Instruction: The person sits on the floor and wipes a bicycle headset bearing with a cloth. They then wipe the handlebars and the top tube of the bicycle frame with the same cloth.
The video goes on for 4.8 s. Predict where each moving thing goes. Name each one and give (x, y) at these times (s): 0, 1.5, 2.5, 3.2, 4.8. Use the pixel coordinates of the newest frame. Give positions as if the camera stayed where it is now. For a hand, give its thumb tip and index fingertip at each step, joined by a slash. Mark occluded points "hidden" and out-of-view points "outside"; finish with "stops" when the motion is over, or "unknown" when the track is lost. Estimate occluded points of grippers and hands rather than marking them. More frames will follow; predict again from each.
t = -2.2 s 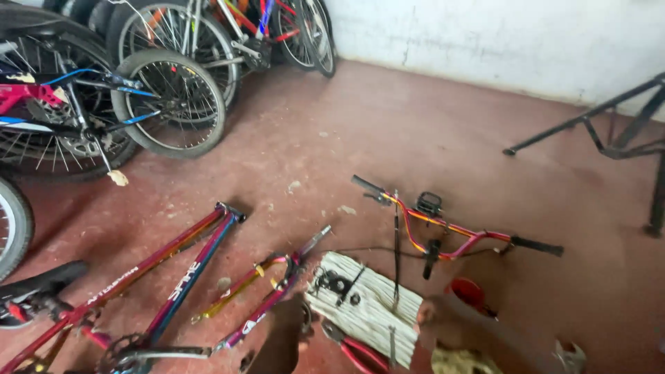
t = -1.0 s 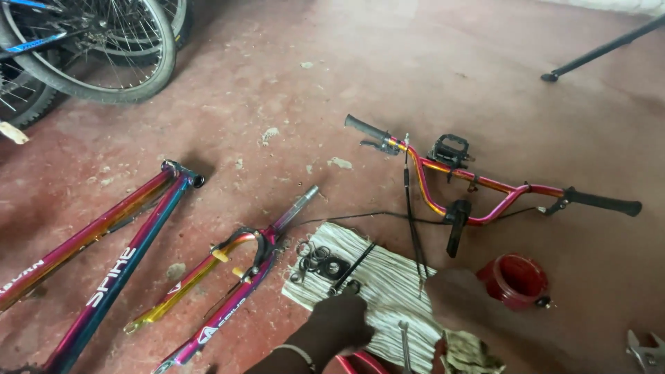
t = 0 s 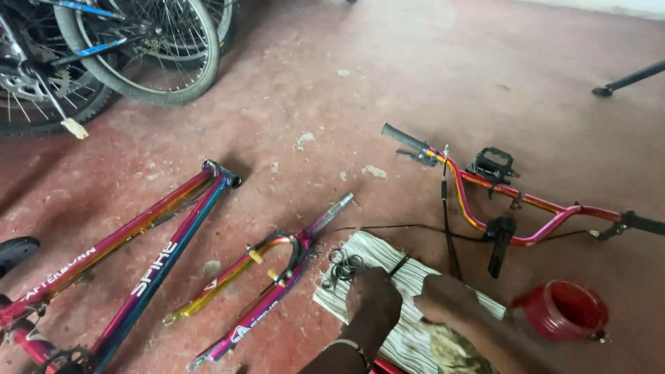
stained yellowish rag: (455, 351) (474, 270) (471, 212) (461, 255) hidden
pink-orange handlebar with black grips: (514, 194) (514, 194) (406, 147) (407, 176) (409, 165)
left hand: (386, 284)/(388, 288) (406, 268)/(404, 280) (372, 168)/(391, 185) (362, 181)/(377, 193) (396, 134)/(398, 163)
right hand: (415, 301)/(435, 302) (478, 238)/(492, 255) (459, 202)/(517, 171) (441, 208)/(428, 217) unknown

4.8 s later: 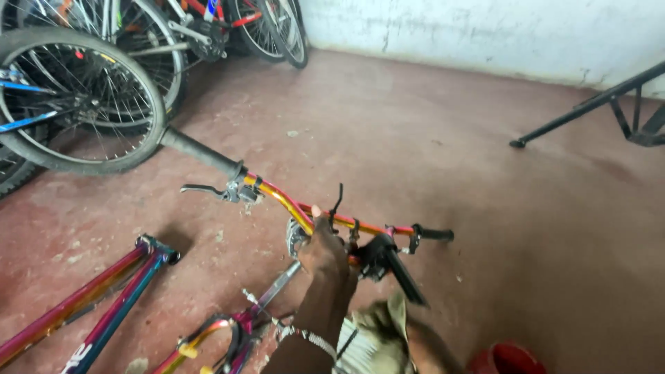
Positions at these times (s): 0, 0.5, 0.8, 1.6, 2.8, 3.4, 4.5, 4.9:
stained yellowish rag: hidden (362, 309) (374, 300) (395, 284) (386, 268) (342, 280) (359, 319) (363, 336)
pink-orange handlebar with black grips: (348, 223) (332, 242) (334, 256) (334, 254) (335, 253) (345, 254) (350, 253) (354, 246)
left hand: (323, 199)/(331, 225) (304, 238)/(322, 243) (317, 246)/(319, 243) (339, 256)/(331, 257) (318, 264)/(330, 266) (316, 272)/(328, 274) (324, 276)/(331, 278) (312, 265)/(324, 266)

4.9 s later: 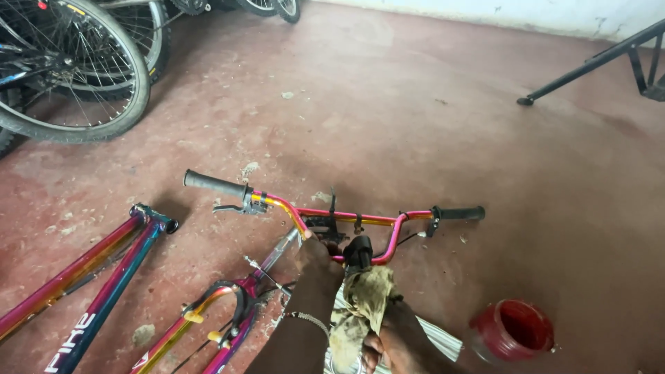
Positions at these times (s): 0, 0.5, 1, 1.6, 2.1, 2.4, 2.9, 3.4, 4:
stained yellowish rag: (363, 306) (372, 296) (362, 275) (375, 256) (397, 256) (370, 288) (328, 284) stops
pink-orange handlebar with black grips: (350, 217) (344, 219) (364, 198) (382, 182) (383, 188) (378, 193) (365, 189) stops
pink bicycle frame with saddle: (71, 278) (71, 278) (71, 278) (71, 278) (71, 278) (71, 278) (71, 278) (71, 278) outside
left hand: (307, 238)/(320, 239) (312, 244)/(318, 242) (330, 232)/(335, 221) (324, 271)/(333, 267) (313, 270)/(323, 273) (320, 252)/(335, 278) (267, 294)/(267, 308) outside outside
right hand: (365, 292)/(353, 302) (373, 282)/(360, 294) (379, 247)/(373, 280) (385, 234)/(380, 254) (394, 254)/(399, 264) (355, 278)/(363, 262) (353, 314)/(351, 292) (134, 330)/(125, 328) (89, 306)/(104, 307)

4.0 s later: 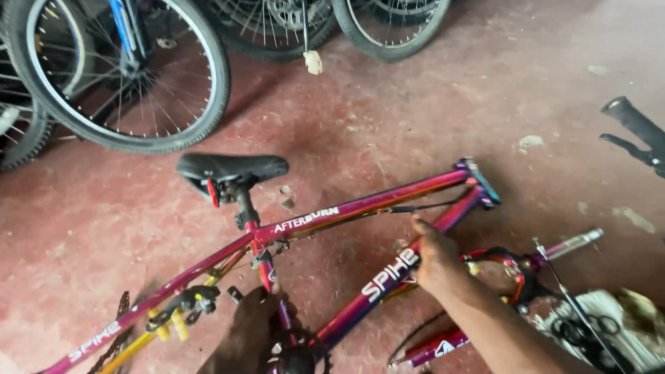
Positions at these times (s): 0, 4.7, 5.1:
pink bicycle frame with saddle: (306, 255) (532, 359) (530, 358)
left hand: (277, 286)/(285, 295) outside outside

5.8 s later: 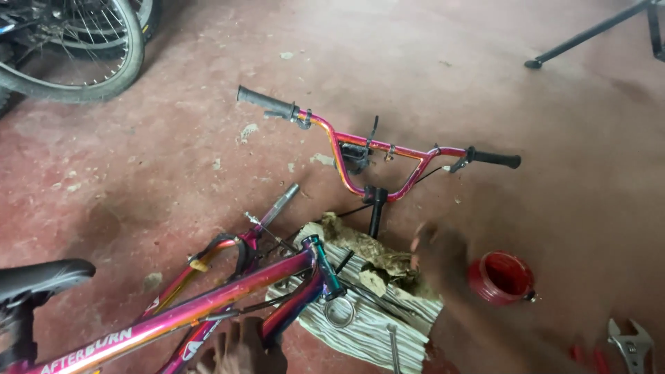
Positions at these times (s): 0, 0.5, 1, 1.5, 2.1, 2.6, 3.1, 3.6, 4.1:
stained yellowish rag: (374, 260) (400, 236) (460, 189) stops
pink bicycle frame with saddle: (175, 322) (183, 314) (173, 312) (173, 306) (167, 295) (154, 293) (154, 297) (155, 293) (158, 293)
red grease jar: (501, 277) (501, 277) (487, 286) (382, 255) (388, 255) (382, 248) stops
left hand: (277, 334)/(260, 320) (292, 337)/(269, 324) (283, 327)/(262, 322) (282, 324)/(259, 310) (272, 307)/(249, 294) (263, 299)/(246, 291) (259, 303)/(247, 289) (262, 301)/(247, 296) (268, 298)/(244, 291)
right hand: (429, 228)/(422, 245) (429, 226)/(430, 223) (453, 283)/(482, 248) (369, 281)/(378, 228) (398, 284)/(405, 262) (375, 269)/(378, 247) (323, 284)/(314, 259) (305, 289)/(307, 259) (323, 267)/(317, 254)

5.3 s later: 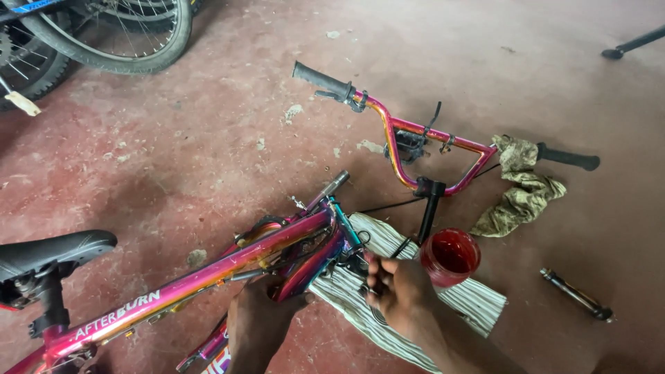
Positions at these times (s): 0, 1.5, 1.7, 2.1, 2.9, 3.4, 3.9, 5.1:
left hand: (309, 300)/(287, 290) (308, 299)/(284, 287) (312, 299)/(285, 288) (307, 300)/(286, 289) (306, 296)/(287, 287) (304, 299)/(285, 285) (305, 298)/(286, 289) (300, 296)/(280, 278)
right hand: (382, 259)/(367, 259) (371, 287)/(358, 249) (372, 287)/(355, 249) (378, 293)/(365, 265) (381, 243)/(390, 241) (393, 237)/(408, 234) (381, 245)/(363, 248) (379, 284)/(377, 256)

